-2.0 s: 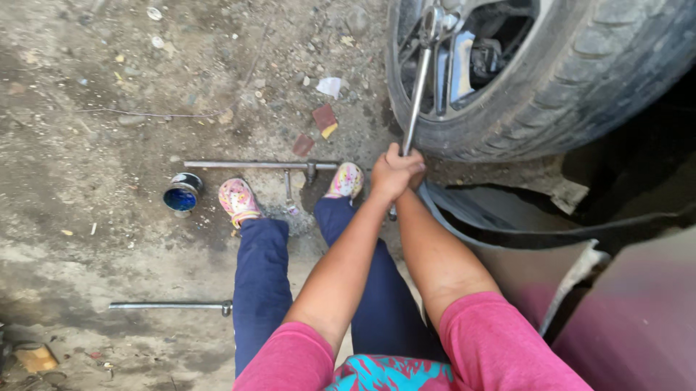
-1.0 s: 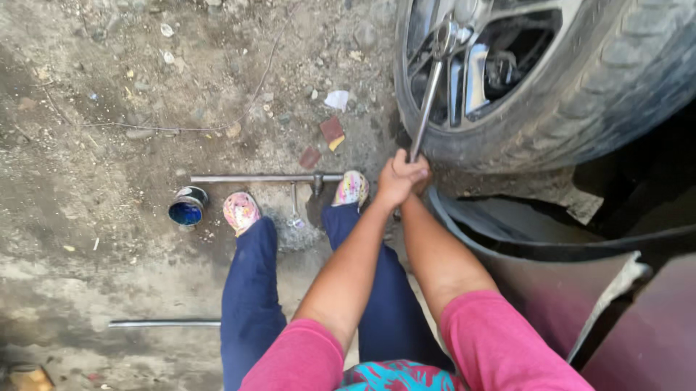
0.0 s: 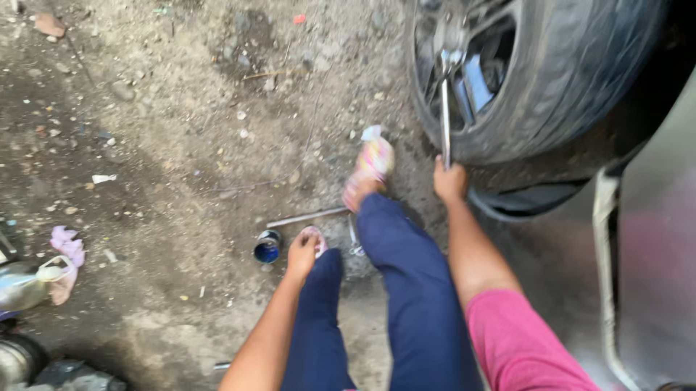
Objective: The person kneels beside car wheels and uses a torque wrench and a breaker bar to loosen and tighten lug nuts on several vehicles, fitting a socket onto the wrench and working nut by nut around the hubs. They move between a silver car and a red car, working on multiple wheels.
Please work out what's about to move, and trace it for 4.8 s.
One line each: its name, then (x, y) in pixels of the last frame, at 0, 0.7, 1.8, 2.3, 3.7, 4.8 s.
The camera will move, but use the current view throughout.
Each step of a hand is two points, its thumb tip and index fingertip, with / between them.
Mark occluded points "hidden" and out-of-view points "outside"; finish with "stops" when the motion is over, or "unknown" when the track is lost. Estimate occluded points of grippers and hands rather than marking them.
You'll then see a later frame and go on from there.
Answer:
long chrome torque wrench with socket: (446, 125) (447, 120) (470, 97) (469, 92) (462, 102) (481, 75)
left hand: (323, 222)/(323, 226) (465, 43)/(457, 33) outside/(460, 8) outside/(455, 2) outside outside
right hand: (433, 151)/(440, 168) (441, 162)/(448, 184) (473, 133)/(486, 146) (473, 136)/(486, 155) (472, 173)/(478, 183) (506, 131)/(523, 116)

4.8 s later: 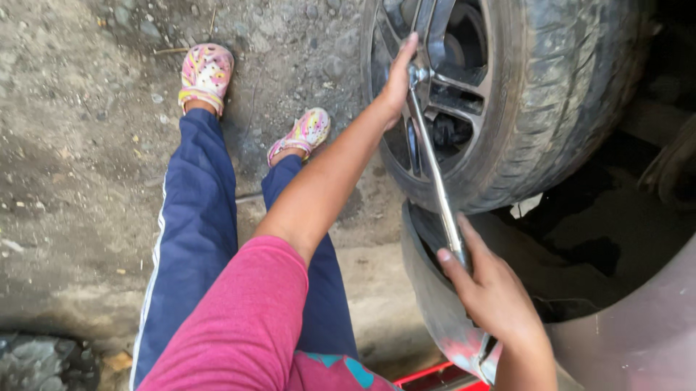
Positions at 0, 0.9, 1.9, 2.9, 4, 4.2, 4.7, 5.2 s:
long chrome torque wrench with socket: (435, 174) (408, 152) (391, 123) (405, 151) (410, 145) (409, 145) (406, 145) (404, 151)
left hand: (429, 15)/(418, 19) (447, 25)/(426, 15) (374, 101)/(356, 80) (248, 235)/(243, 223) (279, 214)/(270, 210) (319, 197)/(309, 194) (439, 169)/(418, 170) (421, 185)/(395, 162)
right hand: (446, 255)/(462, 222) (396, 209)/(400, 217) (372, 154)/(376, 162) (401, 210)/(409, 212) (411, 200)/(418, 210) (408, 194)/(417, 207) (397, 210)/(410, 220) (406, 210)/(410, 218)

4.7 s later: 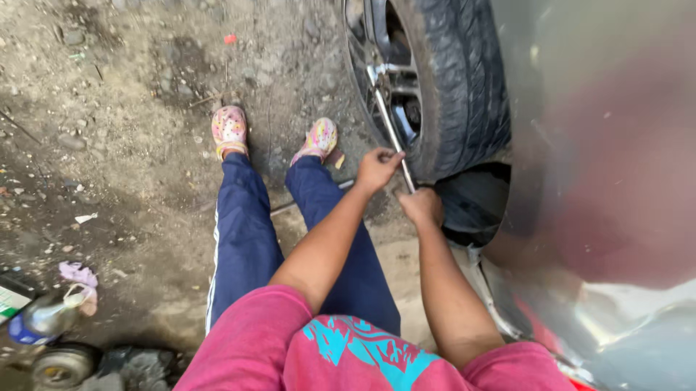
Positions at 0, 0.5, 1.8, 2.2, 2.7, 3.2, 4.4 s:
left hand: (411, 144)/(399, 150) (403, 162)/(379, 148) (401, 148)/(405, 130) (399, 148)/(402, 130) (401, 148)/(403, 129) (387, 137)/(381, 119) (401, 161)/(398, 145)
right hand: (395, 190)/(411, 198) (403, 189)/(410, 197) (409, 175)/(416, 169) (403, 175)/(411, 171) (405, 176)/(414, 172) stops

